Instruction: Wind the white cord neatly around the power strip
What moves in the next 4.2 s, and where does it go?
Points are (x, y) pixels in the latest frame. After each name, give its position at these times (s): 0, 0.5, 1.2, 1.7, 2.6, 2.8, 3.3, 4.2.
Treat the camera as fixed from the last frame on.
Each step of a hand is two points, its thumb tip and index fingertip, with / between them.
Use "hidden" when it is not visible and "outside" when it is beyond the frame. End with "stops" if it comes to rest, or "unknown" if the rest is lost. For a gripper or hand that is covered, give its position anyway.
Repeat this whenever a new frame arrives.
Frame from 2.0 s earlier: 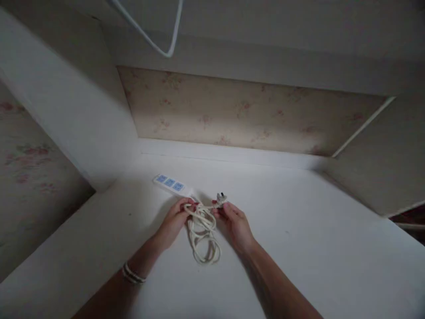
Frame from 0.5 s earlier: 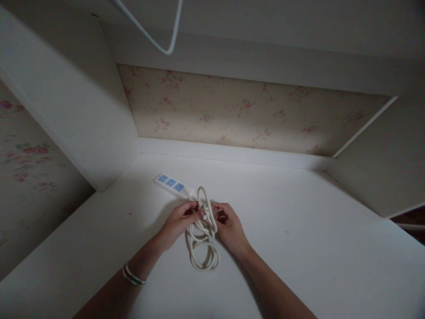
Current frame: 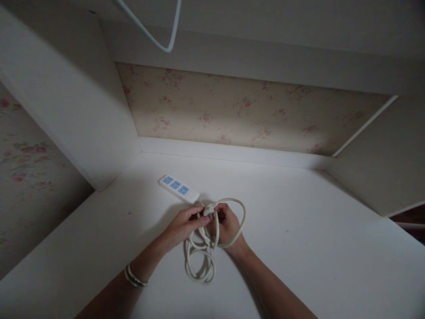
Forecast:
white power strip with cord: (202, 226) (201, 222) (205, 214) (208, 218) (207, 218) (207, 218) (207, 218) (210, 227)
left hand: (210, 219)/(213, 212) (200, 205)/(200, 196) (203, 220)/(202, 205) (205, 227)/(209, 219) (201, 217)/(203, 216) (199, 214)/(203, 213) (199, 212)/(203, 213) (207, 226)/(216, 223)
right hand: (208, 217)/(212, 212) (230, 204)/(219, 198) (249, 193)/(252, 191) (243, 196)/(247, 192) (228, 201)/(230, 202) (225, 203)/(226, 203) (220, 209)/(220, 199) (215, 216)/(212, 219)

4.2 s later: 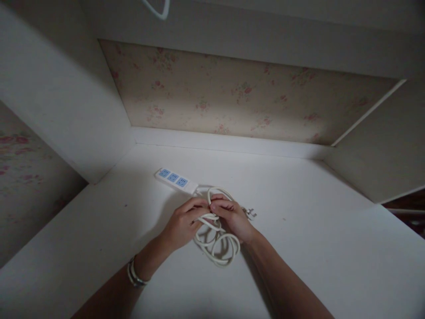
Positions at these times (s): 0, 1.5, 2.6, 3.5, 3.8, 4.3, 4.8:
white power strip with cord: (208, 217) (201, 210) (201, 207) (195, 202) (196, 203) (198, 207) (192, 202)
left hand: (205, 216)/(214, 213) (197, 204)/(199, 199) (192, 198)/(195, 193) (185, 194)/(190, 195) (191, 198)/(195, 198) (196, 201)/(197, 207) (187, 193)/(189, 200)
right hand: (213, 207)/(210, 210) (210, 206)/(207, 209) (208, 209)/(209, 210) (215, 211)/(225, 220) (210, 214)/(208, 202) (210, 208)/(206, 217) (218, 211)/(212, 217)

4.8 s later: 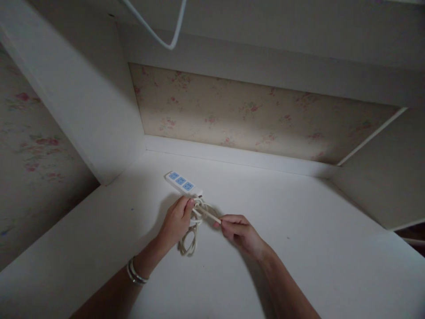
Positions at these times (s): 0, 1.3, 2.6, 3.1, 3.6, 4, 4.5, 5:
white power strip with cord: (197, 211) (205, 211) (209, 215) (208, 213) (206, 207) (206, 207) (206, 205) (205, 208)
left hand: (193, 202)/(194, 208) (204, 219)/(210, 215) (201, 215)/(206, 205) (200, 214)/(206, 208) (201, 211)/(203, 203) (203, 213)/(204, 201) (198, 209)/(203, 199) (189, 214)/(200, 214)
right hand: (223, 221)/(216, 228) (257, 195)/(254, 196) (246, 199)/(244, 194) (206, 243)/(207, 241) (221, 222)/(214, 212) (217, 220)/(214, 214) (218, 220)/(211, 215) (229, 204)/(227, 205)

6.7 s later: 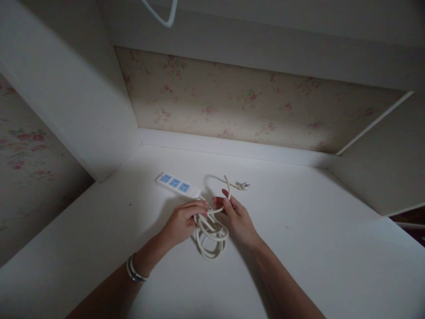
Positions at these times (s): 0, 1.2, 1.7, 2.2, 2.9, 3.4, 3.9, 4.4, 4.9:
white power strip with cord: (207, 219) (209, 216) (201, 214) (199, 214) (197, 209) (197, 211) (198, 213) (201, 219) (196, 219)
left hand: (200, 214)/(209, 217) (206, 208)/(203, 212) (197, 200)/(195, 203) (194, 197)/(192, 200) (189, 194)/(188, 195) (194, 196)/(193, 198) (197, 198)/(197, 199) (198, 201)/(200, 208) (195, 199)/(196, 211)
right hand: (225, 199)/(222, 191) (223, 206)/(220, 209) (217, 227)/(219, 246) (227, 213)/(214, 226) (262, 206)/(256, 228) (256, 243)/(227, 222) (272, 241)/(258, 239) (299, 207)/(288, 205) (301, 188)/(301, 179)

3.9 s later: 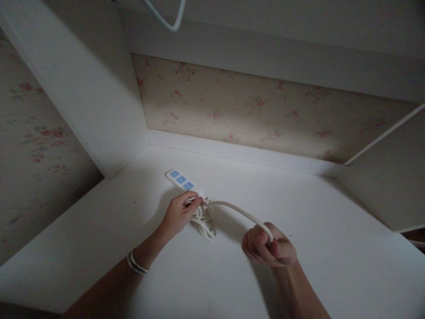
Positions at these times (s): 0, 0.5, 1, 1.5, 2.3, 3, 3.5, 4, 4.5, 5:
left hand: (201, 199)/(201, 201) (202, 202)/(203, 210) (200, 200)/(200, 212) (190, 213)/(194, 191) (190, 204)/(188, 185) (201, 206)/(200, 189) (198, 197)/(205, 198) (202, 200)/(211, 205) (198, 203)/(208, 203) (206, 205)/(213, 209)
right hand: (275, 247)/(261, 243) (304, 215)/(292, 212) (306, 196)/(306, 187) (260, 194)/(262, 195) (256, 199)/(254, 196) (233, 206)/(229, 200) (234, 207)/(229, 200) (231, 209)/(224, 202) (237, 203)/(235, 202) (229, 211)/(223, 206)

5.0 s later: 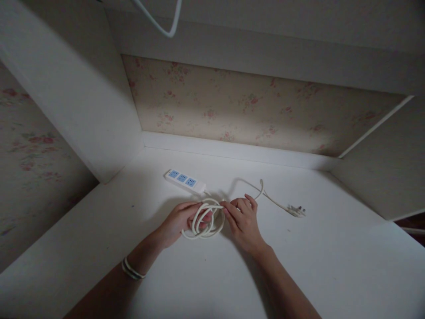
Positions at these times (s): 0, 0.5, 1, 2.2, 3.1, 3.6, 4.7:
left hand: (204, 205)/(210, 209) (200, 204)/(203, 205) (203, 209)/(207, 208) (196, 207)/(189, 217) (195, 207)/(197, 213) (197, 210)/(205, 213) (205, 217)/(206, 224)
right hand: (227, 210)/(220, 205) (234, 204)/(232, 205) (223, 211)/(221, 209) (227, 209)/(227, 208) (227, 211)/(223, 208) (218, 219)/(212, 216) (212, 219)/(205, 208)

